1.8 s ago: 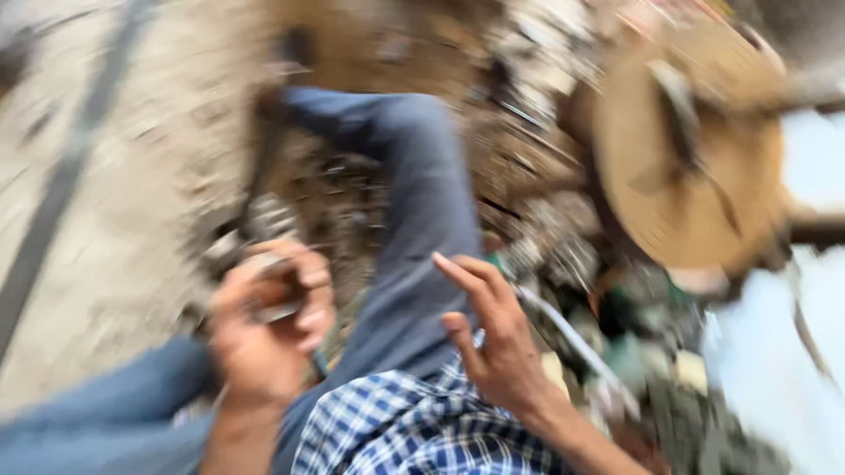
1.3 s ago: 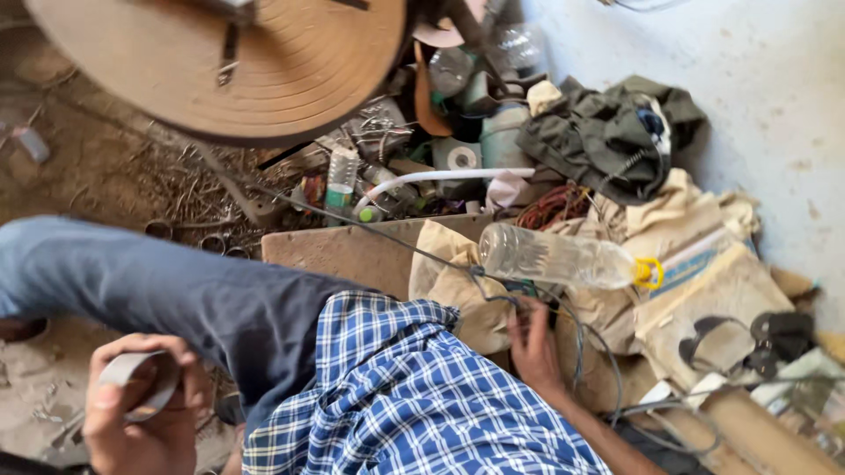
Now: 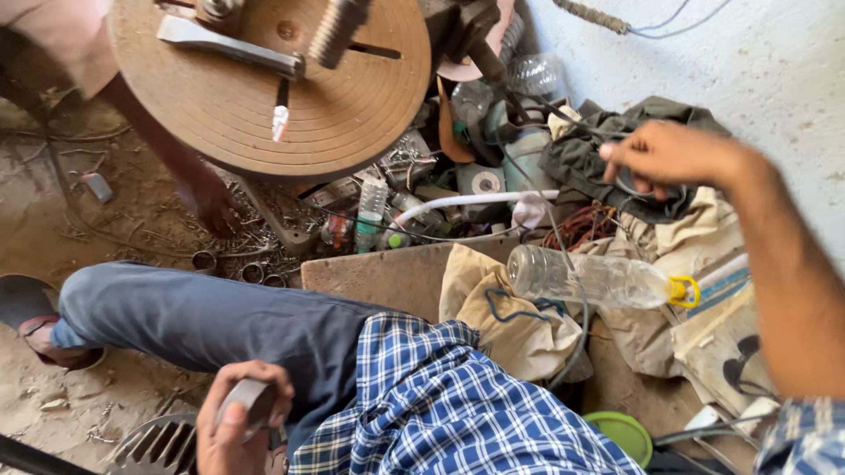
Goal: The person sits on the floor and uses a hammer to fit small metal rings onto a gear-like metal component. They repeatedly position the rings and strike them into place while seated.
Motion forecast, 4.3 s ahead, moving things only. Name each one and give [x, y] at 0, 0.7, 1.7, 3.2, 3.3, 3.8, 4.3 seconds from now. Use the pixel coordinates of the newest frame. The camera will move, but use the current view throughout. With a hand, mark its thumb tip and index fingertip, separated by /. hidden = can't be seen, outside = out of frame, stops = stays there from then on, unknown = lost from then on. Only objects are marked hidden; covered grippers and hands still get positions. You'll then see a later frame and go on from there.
short steel ring: [246, 406] [225, 410] outside outside outside outside outside
ball-peen hammer: [33, 458] [33, 458] [33, 458] outside outside outside outside
dark electrical cable: [594, 133] [663, 145] hidden hidden hidden hidden hidden
left hand: [234, 407]/[263, 379] [209, 410]/[235, 393] outside outside outside outside outside
right hand: [604, 150]/[615, 184] [769, 157]/[761, 164] outside outside/[57, 451] outside/[56, 452] outside/[62, 468] outside/[99, 455]

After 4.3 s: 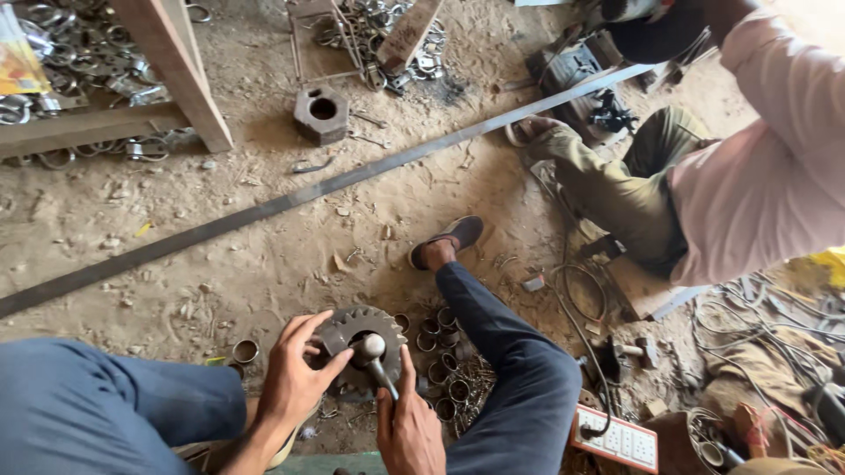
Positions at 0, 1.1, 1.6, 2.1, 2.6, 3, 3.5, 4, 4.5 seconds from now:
short steel ring: [330, 339] [328, 340] [331, 339] [331, 339] [330, 341] [332, 343] [343, 332] stops
ball-peen hammer: [391, 388] [384, 389] [386, 388] [385, 388] [385, 388] [386, 389] [409, 385] [386, 381] [388, 381]
left hand: [346, 354]/[328, 312] [346, 355]/[329, 310] [350, 357]/[332, 312] [350, 358]/[331, 312] [349, 359]/[332, 313] [350, 360]/[334, 312] [366, 351]/[342, 312] [372, 355]/[348, 313] [371, 356]/[350, 312]
right hand: [381, 393]/[412, 348] [381, 390]/[405, 346] [383, 389]/[399, 344] [383, 389]/[400, 343] [382, 390]/[399, 345] [383, 392]/[397, 348] [407, 379]/[411, 346] [383, 379]/[385, 341] [383, 377]/[388, 339]

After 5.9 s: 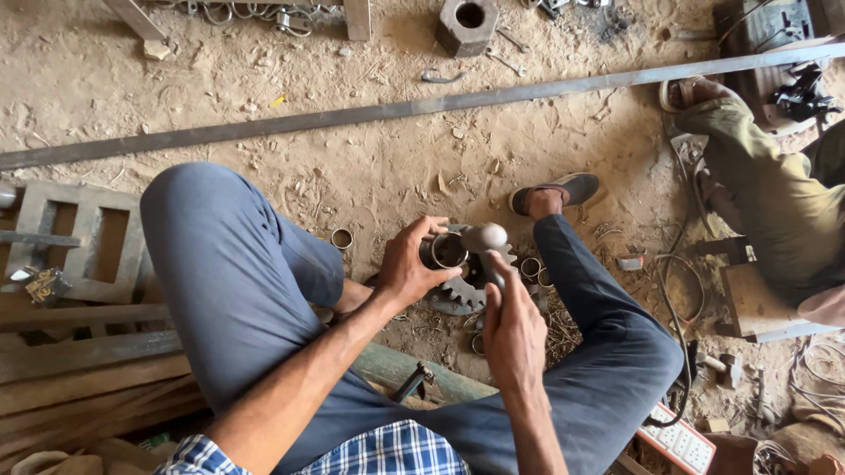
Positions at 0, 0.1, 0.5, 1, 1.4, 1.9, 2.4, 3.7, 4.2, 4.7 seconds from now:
short steel ring: [449, 251] [450, 250] [455, 249] [455, 247] [455, 252] [454, 245] [457, 249] [431, 231] [435, 233] [421, 234]
ball-peen hammer: [502, 288] [509, 287] [528, 295] [569, 305] [577, 317] [545, 287] [503, 277] [521, 297] [552, 291] [552, 291]
flat metal file: [408, 387] [408, 387] [408, 387] [408, 387] [408, 387] [408, 387] [408, 387] [408, 387] [408, 387] [442, 364]
left hand: [460, 271]/[445, 225] [459, 273]/[444, 225] [468, 269]/[450, 230] [466, 267]/[457, 222] [466, 267]/[459, 226] [467, 264]/[446, 229] [469, 268]/[449, 222] [442, 249]/[423, 210] [449, 252]/[434, 213] [434, 256]/[424, 214]
right hand: [501, 282]/[511, 255] [500, 283]/[506, 256] [515, 285]/[530, 262] [570, 290]/[577, 268] [576, 310]/[575, 287] [534, 283]/[548, 252] [496, 279]/[504, 243] [492, 295]/[510, 285] [453, 334]/[450, 320] [407, 373]/[405, 368]

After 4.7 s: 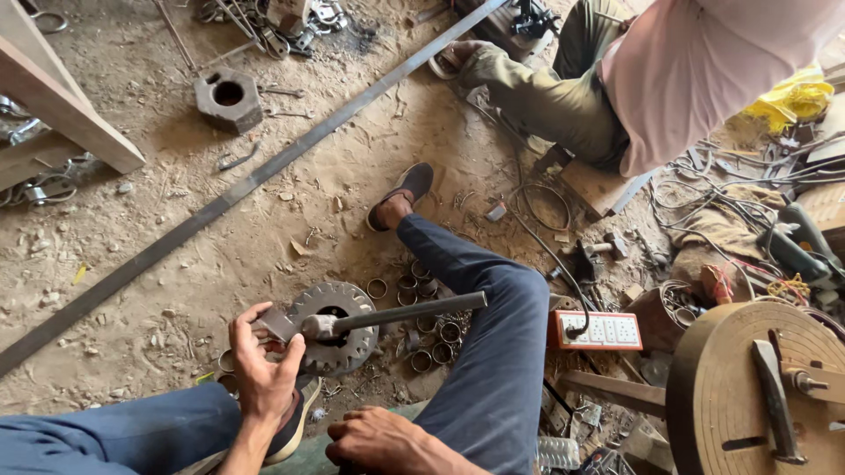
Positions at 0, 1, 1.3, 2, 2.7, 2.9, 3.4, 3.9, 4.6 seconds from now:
short steel ring: [276, 326] [316, 346] [324, 347] [322, 353] [323, 361] [320, 357] [317, 354] [318, 363] [318, 370]
flat metal file: [357, 432] [384, 349] [366, 344] [347, 342] [349, 350] [346, 351] [343, 352] [344, 359] [342, 367]
left hand: [302, 337]/[268, 306] [330, 366]/[306, 324] [338, 363]/[312, 333] [340, 360]/[321, 329] [339, 368]/[318, 332] [346, 362]/[315, 331] [333, 364]/[316, 336] [336, 371]/[313, 339] [331, 380]/[313, 345]
right hand: [345, 454]/[342, 450] [427, 377]/[391, 340] [415, 379]/[374, 338] [388, 382]/[355, 339] [379, 387]/[353, 349] [375, 389]/[350, 353] [374, 386]/[348, 349] [381, 390]/[348, 352] [372, 399]/[345, 363]

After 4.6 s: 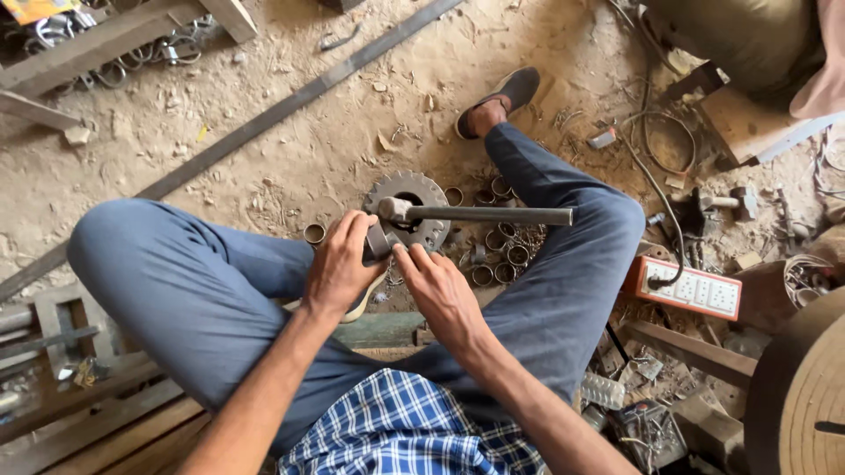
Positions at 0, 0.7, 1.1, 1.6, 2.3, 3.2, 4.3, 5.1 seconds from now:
short steel ring: [376, 241] [383, 232] [373, 229] [380, 227] [377, 231] [382, 230] [396, 236] [395, 233]
flat metal file: [396, 241] [403, 234] [399, 231] [400, 229] [396, 234] [402, 232] [415, 232] [411, 225]
left hand: [387, 254]/[375, 217] [392, 240]/[374, 212] [391, 246]/[372, 207] [387, 246]/[376, 204] [387, 249]/[376, 211] [395, 247]/[384, 207] [407, 252]/[394, 212] [407, 250]/[392, 210]
right hand: [420, 280]/[400, 240] [425, 270]/[402, 226] [431, 270]/[409, 232] [432, 263]/[405, 222] [427, 275]/[404, 231] [431, 269]/[409, 229] [449, 276]/[425, 231] [444, 270]/[419, 223]

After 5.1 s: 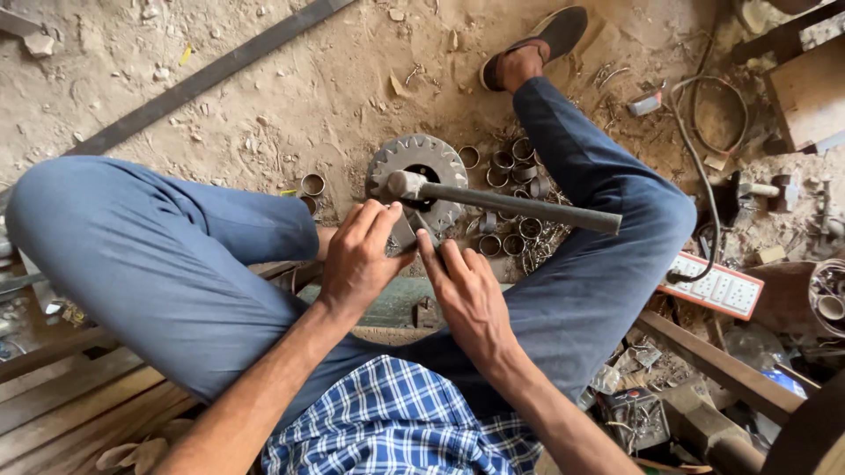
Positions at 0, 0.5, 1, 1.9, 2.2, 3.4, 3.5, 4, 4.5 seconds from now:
short steel ring: [400, 231] [398, 233] [398, 234] [397, 231] [396, 232] [396, 240] [401, 233] [386, 253] [400, 242]
flat metal file: [419, 224] [421, 226] [415, 228] [421, 231] [421, 236] [422, 237] [421, 240] [416, 253] [428, 234]
left hand: [412, 250]/[397, 206] [410, 248]/[396, 204] [407, 250]/[394, 207] [411, 252]/[397, 209] [412, 254]/[399, 209] [414, 246]/[396, 209] [419, 246]/[399, 207] [405, 264]/[387, 229] [419, 253]/[400, 220]
right hand: [453, 277]/[428, 224] [457, 273]/[436, 221] [449, 278]/[427, 225] [450, 278]/[433, 229] [448, 280]/[433, 233] [436, 280]/[424, 235] [433, 292]/[429, 241] [425, 286]/[423, 254] [462, 293]/[442, 235]

